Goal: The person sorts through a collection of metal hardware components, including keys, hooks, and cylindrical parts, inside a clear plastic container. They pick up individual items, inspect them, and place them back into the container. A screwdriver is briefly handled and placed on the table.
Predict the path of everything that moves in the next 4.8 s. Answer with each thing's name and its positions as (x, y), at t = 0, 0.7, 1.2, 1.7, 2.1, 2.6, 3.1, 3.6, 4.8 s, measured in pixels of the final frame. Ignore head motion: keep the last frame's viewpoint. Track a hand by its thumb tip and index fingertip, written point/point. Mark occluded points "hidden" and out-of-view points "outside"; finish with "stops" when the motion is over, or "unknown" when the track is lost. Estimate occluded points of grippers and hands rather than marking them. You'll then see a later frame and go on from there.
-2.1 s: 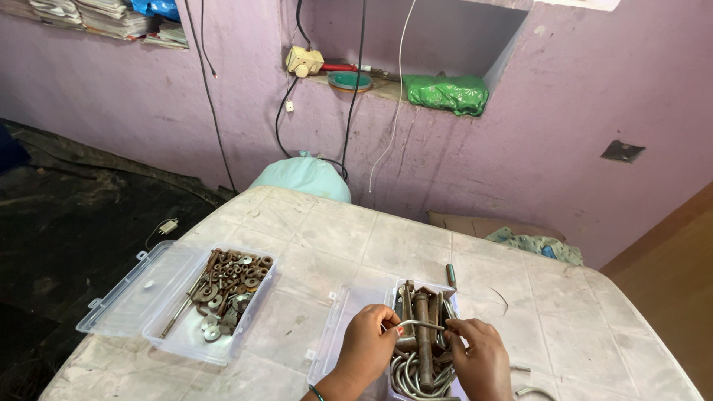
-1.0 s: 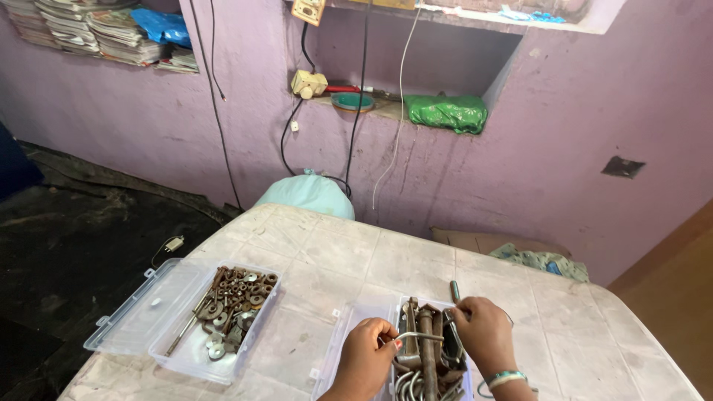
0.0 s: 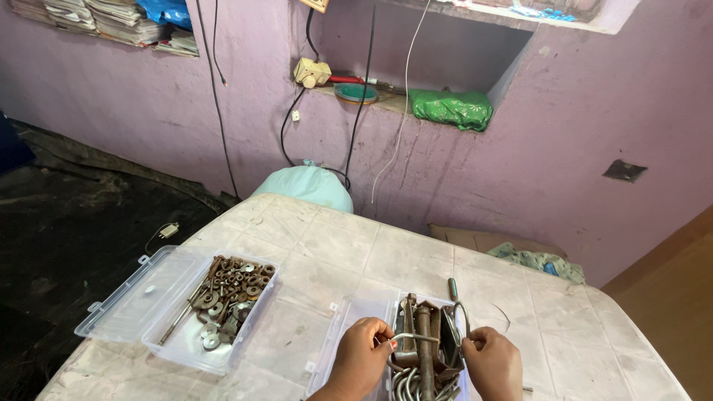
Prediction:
silver metal hook: (410, 335) (407, 338) (425, 346) (432, 339) (423, 337) (423, 332) (419, 328) (430, 340) hidden
left hand: (393, 343)/(388, 339) (392, 347)/(386, 343) (409, 354)/(404, 350) (415, 346)/(410, 344) (406, 346)/(402, 344) (406, 341)/(403, 340) (404, 336)/(401, 336) (418, 342)/(417, 341) outside/(414, 397)
right hand: (466, 339)/(473, 338) (469, 346)/(474, 357) (465, 348)/(468, 355) (456, 351)/(462, 348) (453, 354)/(455, 320) (460, 321)/(461, 307) (435, 341)/(453, 317) (452, 354)/(450, 347) outside

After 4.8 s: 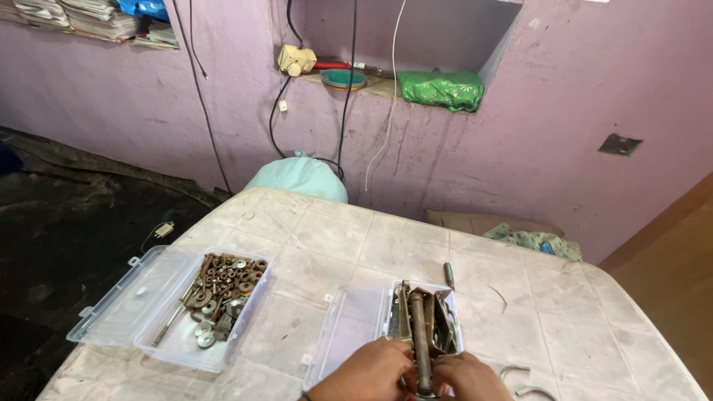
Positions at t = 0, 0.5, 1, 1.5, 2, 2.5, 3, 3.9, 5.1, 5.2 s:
curved steel hook: (536, 391) (536, 391) (536, 391) (536, 391) (536, 391) outside outside (575, 362) (457, 334) (460, 333)
left hand: (408, 394)/(411, 386) (408, 389)/(410, 391) (411, 311)/(409, 306) (413, 294)/(410, 278) (415, 299)/(412, 279) (500, 330)/(497, 319) (548, 384)/(553, 376) (572, 366)/(565, 361) (454, 323)/(455, 316) (456, 317)/(457, 312)
right hand: (443, 394)/(439, 386) (439, 386)/(429, 375) (436, 383)/(439, 380) (424, 374)/(432, 367) (404, 379)/(431, 371) (517, 347)/(526, 350) (565, 389)/(566, 386) (569, 362)/(580, 358) (452, 357)/(464, 332) (456, 352)/(468, 327)

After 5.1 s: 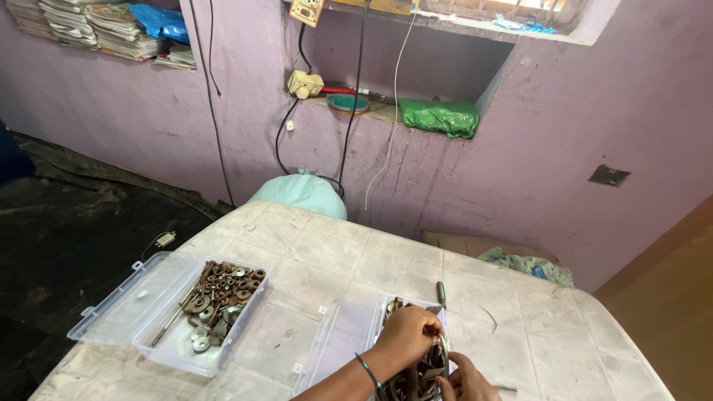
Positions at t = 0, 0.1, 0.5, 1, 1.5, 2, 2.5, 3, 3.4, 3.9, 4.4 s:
curved steel hook: (443, 351) (446, 350) (464, 318) (450, 315) (450, 320) (443, 332) (443, 343) (447, 348) (442, 350) (442, 365) hidden
left hand: (439, 338)/(441, 332) (441, 333)/(443, 328) (459, 301)/(460, 301) (442, 298)/(445, 299) (436, 308)/(444, 307) (433, 317)/(439, 319) (435, 319)/(438, 322) (438, 327)/(439, 321) (432, 330)/(439, 327) (437, 340)/(439, 325) (444, 332)/(443, 305)
right hand: (439, 375)/(451, 351) (442, 370)/(455, 345) (452, 340)/(468, 310) (445, 340)/(456, 309) (449, 346)/(457, 319) (446, 346)/(447, 324) (444, 345)/(448, 333) (449, 368)/(453, 343) (442, 380)/(447, 351) (437, 390)/(445, 351) (480, 385)/(482, 365)

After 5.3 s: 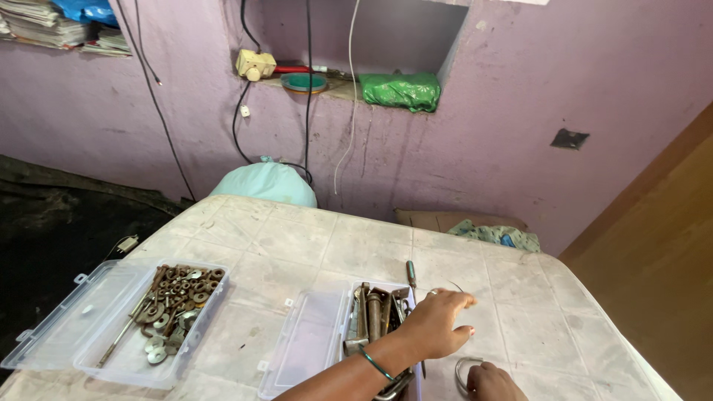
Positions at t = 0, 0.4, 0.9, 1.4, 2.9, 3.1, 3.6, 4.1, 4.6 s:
curved steel hook: (460, 369) (456, 344) (429, 326) (424, 320) (421, 314) (417, 319) (411, 318) (415, 328) (412, 334)
left hand: (470, 333)/(473, 305) (445, 333)/(447, 325) (423, 319)/(424, 316) (416, 314)/(421, 308) (397, 310)/(402, 301) (397, 311)/(403, 305) (403, 311)/(413, 307) (412, 316)/(414, 316) (405, 318)/(406, 318)
right hand: (476, 389)/(475, 385) (461, 344)/(463, 342) (429, 342)/(439, 326) (426, 338)/(434, 317) (429, 333)/(433, 313) (429, 337)/(428, 315) (416, 328)/(418, 308) (418, 349)/(417, 320) (426, 346)/(415, 321)

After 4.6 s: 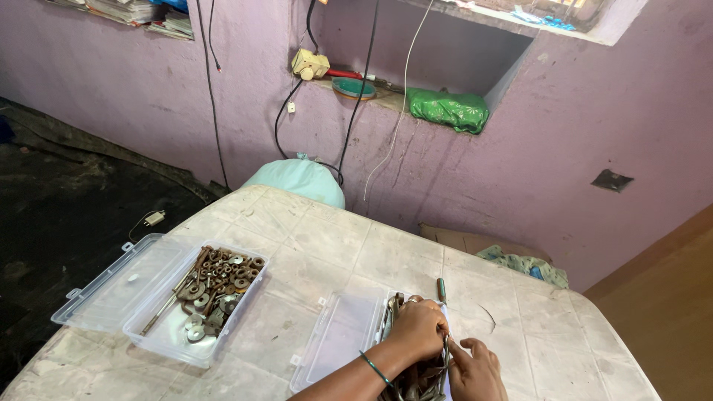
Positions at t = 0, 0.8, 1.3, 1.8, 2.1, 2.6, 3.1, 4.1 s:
left hand: (443, 334)/(444, 334) (448, 342)/(446, 336) (448, 344)/(447, 339) (441, 332)/(446, 330) (430, 328)/(436, 325) (427, 317)/(438, 304) (433, 313)/(438, 303) (417, 320)/(414, 303)
right hand: (457, 365)/(448, 338) (457, 360)/(449, 340) (454, 357)/(447, 341) (443, 350)/(450, 341) (436, 341)/(442, 330) (437, 340)/(447, 340) (439, 337)/(446, 338) (436, 330)/(443, 336)

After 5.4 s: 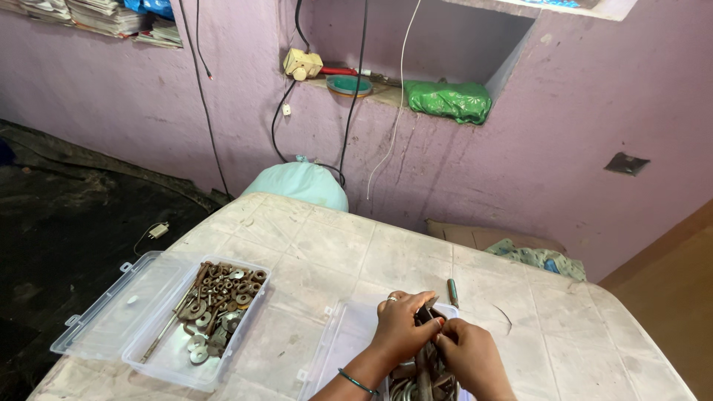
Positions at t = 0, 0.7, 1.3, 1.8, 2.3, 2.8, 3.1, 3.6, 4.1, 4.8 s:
wide rusty metal bracket: (424, 311) (421, 306) (399, 340) (383, 326) (376, 328) (371, 329) (398, 337) (426, 351) (407, 345) (406, 345)
rusty bent metal bracket: hidden (439, 314) (450, 329) (400, 310) (393, 311) (387, 309) (415, 313) (440, 318) (426, 328) (432, 330)
long rusty bolt: hidden hidden (427, 364) (427, 364) (424, 351) (405, 336) hidden hidden hidden hidden
left hand: (440, 324)/(434, 296) (426, 304)/(425, 299) (403, 281)/(427, 298) (379, 270)/(405, 289) (369, 268)/(396, 286) (361, 266)/(388, 284) (389, 277)/(413, 293) (415, 280)/(429, 292) (394, 279)/(406, 286) (396, 281)/(407, 287)
right hand: (439, 337)/(442, 337) (447, 317)/(453, 320) (472, 304)/(467, 303) (431, 338)/(439, 338) (426, 359)/(434, 336) (402, 353)/(412, 327) (431, 334)/(430, 331) (441, 336)/(441, 346) (428, 346)/(437, 351) (436, 361)/(443, 355)

